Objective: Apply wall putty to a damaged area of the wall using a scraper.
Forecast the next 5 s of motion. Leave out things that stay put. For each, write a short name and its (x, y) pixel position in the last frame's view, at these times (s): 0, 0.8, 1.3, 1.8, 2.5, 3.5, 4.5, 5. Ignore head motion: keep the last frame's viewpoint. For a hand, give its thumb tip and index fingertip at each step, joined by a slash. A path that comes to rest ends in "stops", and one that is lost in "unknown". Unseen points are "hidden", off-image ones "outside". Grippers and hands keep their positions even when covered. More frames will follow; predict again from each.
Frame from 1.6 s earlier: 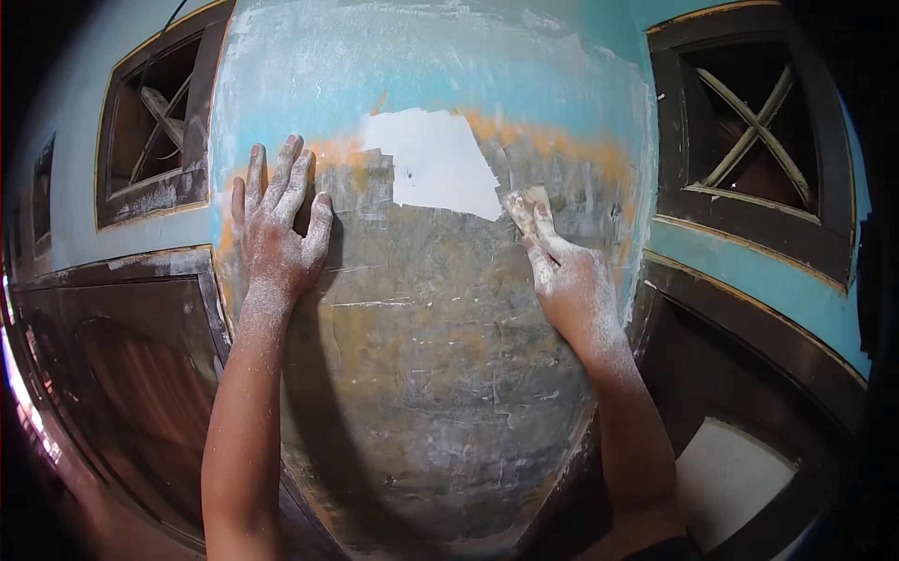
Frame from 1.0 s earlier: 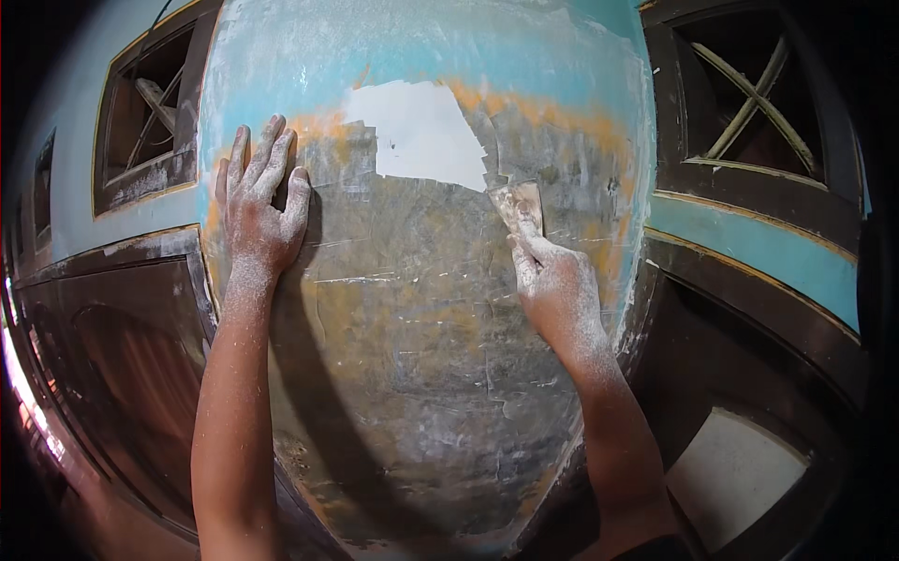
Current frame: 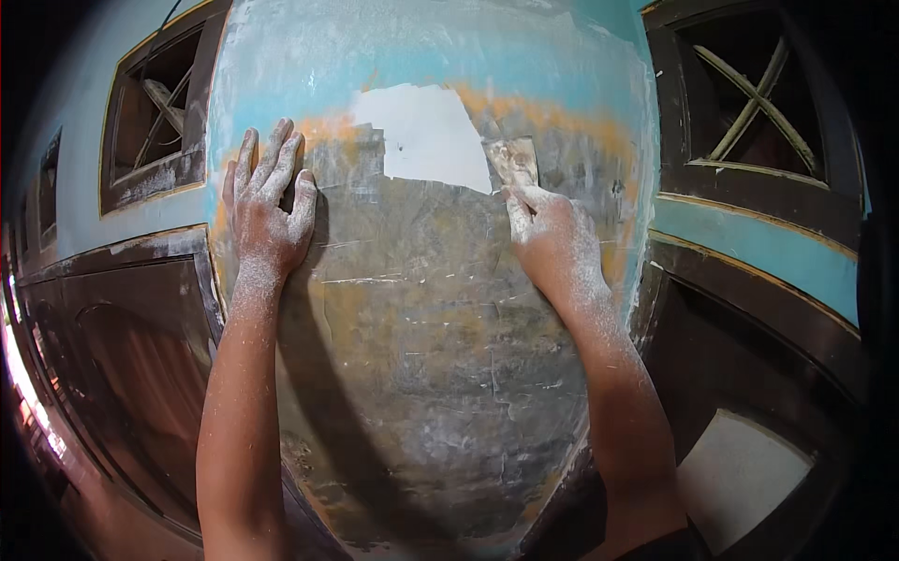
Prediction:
metal putty scraper: (514, 165) (513, 155) (497, 123) (500, 115) (498, 112) (503, 111) (406, 84) (356, 149)
left hand: (298, 176)/(296, 135) (300, 178)/(298, 136) (301, 179)/(298, 137) (308, 184)/(304, 139) (308, 187)/(302, 142) (311, 189)/(303, 143) (313, 188)/(306, 143) (275, 195)/(284, 152)
right hand: (513, 200)/(512, 197) (513, 187)/(513, 183) (503, 159)/(505, 154) (502, 150)/(507, 145) (500, 146)/(512, 141) (509, 143)/(516, 131) (416, 116)/(433, 120) (365, 222)/(372, 190)

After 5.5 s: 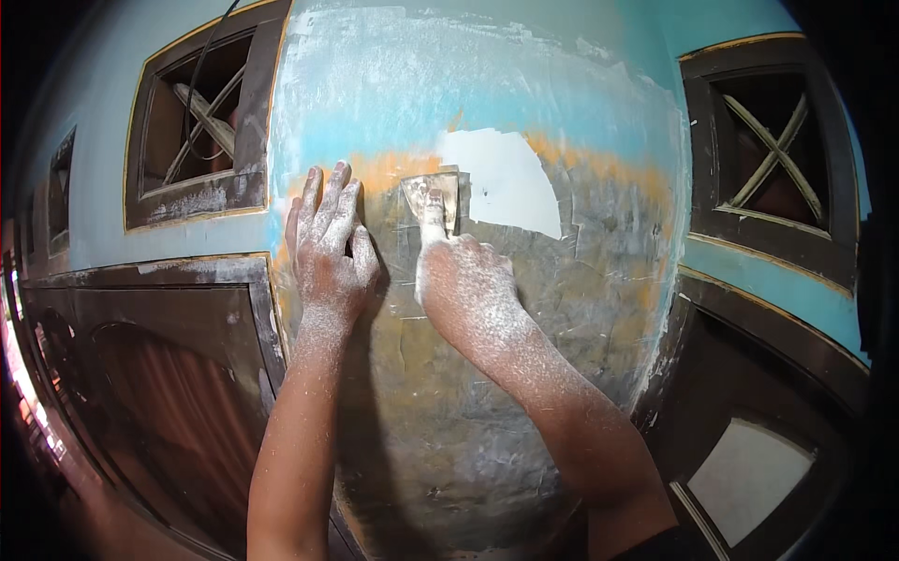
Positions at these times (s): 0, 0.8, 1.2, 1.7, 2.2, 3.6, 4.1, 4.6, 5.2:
metal putty scraper: (431, 199) (436, 188) (434, 183) (431, 180) (436, 159) (425, 223) (399, 232) (415, 189) (414, 183)
left hand: (342, 228)/(352, 183) (346, 230)/(352, 183) (343, 230)/(349, 185) (343, 231)/(350, 185) (339, 231)/(348, 184) (423, 237)/(402, 195) (409, 258)/(388, 215) (428, 212)/(411, 201) (437, 197)/(413, 198)
right hand: (444, 261)/(446, 211) (443, 247)/(449, 183) (434, 246)/(447, 179) (434, 240)/(446, 184) (438, 227)/(442, 201) (463, 263)/(463, 258) (574, 201)/(575, 153) stops

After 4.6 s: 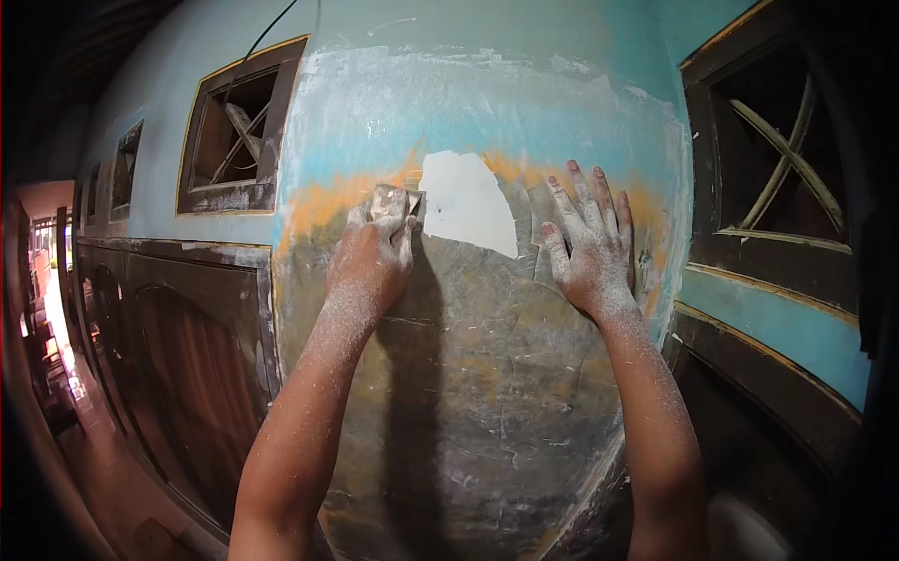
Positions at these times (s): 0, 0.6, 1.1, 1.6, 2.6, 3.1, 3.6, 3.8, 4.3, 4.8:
metal putty scraper: (398, 206) (395, 200) (398, 212) (401, 201) (405, 185) (406, 181) (406, 178) (407, 176) (406, 172) (406, 165)
left hand: (404, 226)/(397, 216) (410, 213)/(397, 214) (400, 238)/(398, 214) (402, 227)/(401, 202) (409, 212)/(406, 192) (409, 202)/(406, 192) (410, 200)/(402, 188) (408, 195)/(397, 187) (405, 197)/(399, 187) (402, 187)/(393, 174)

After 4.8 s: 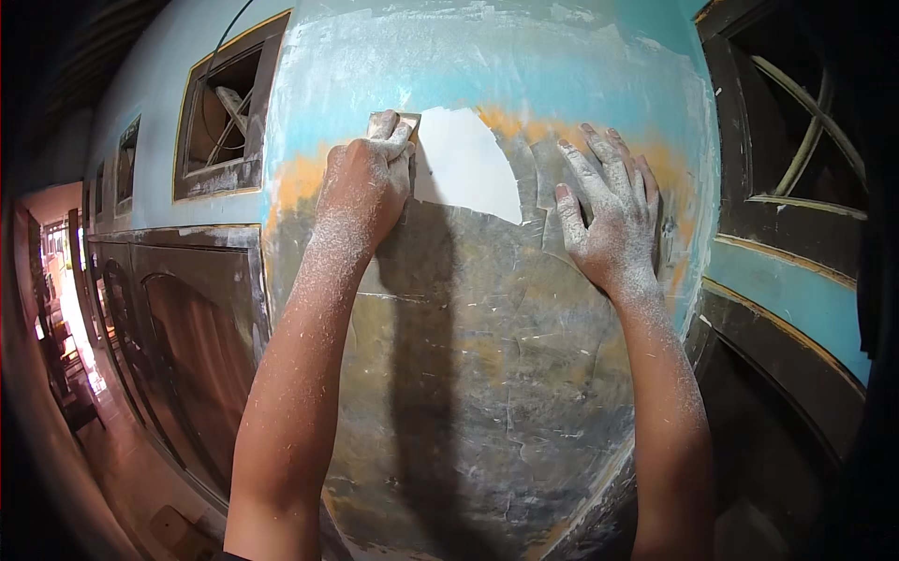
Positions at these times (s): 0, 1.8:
left hand: (394, 154)/(385, 141) (392, 161)/(404, 140)

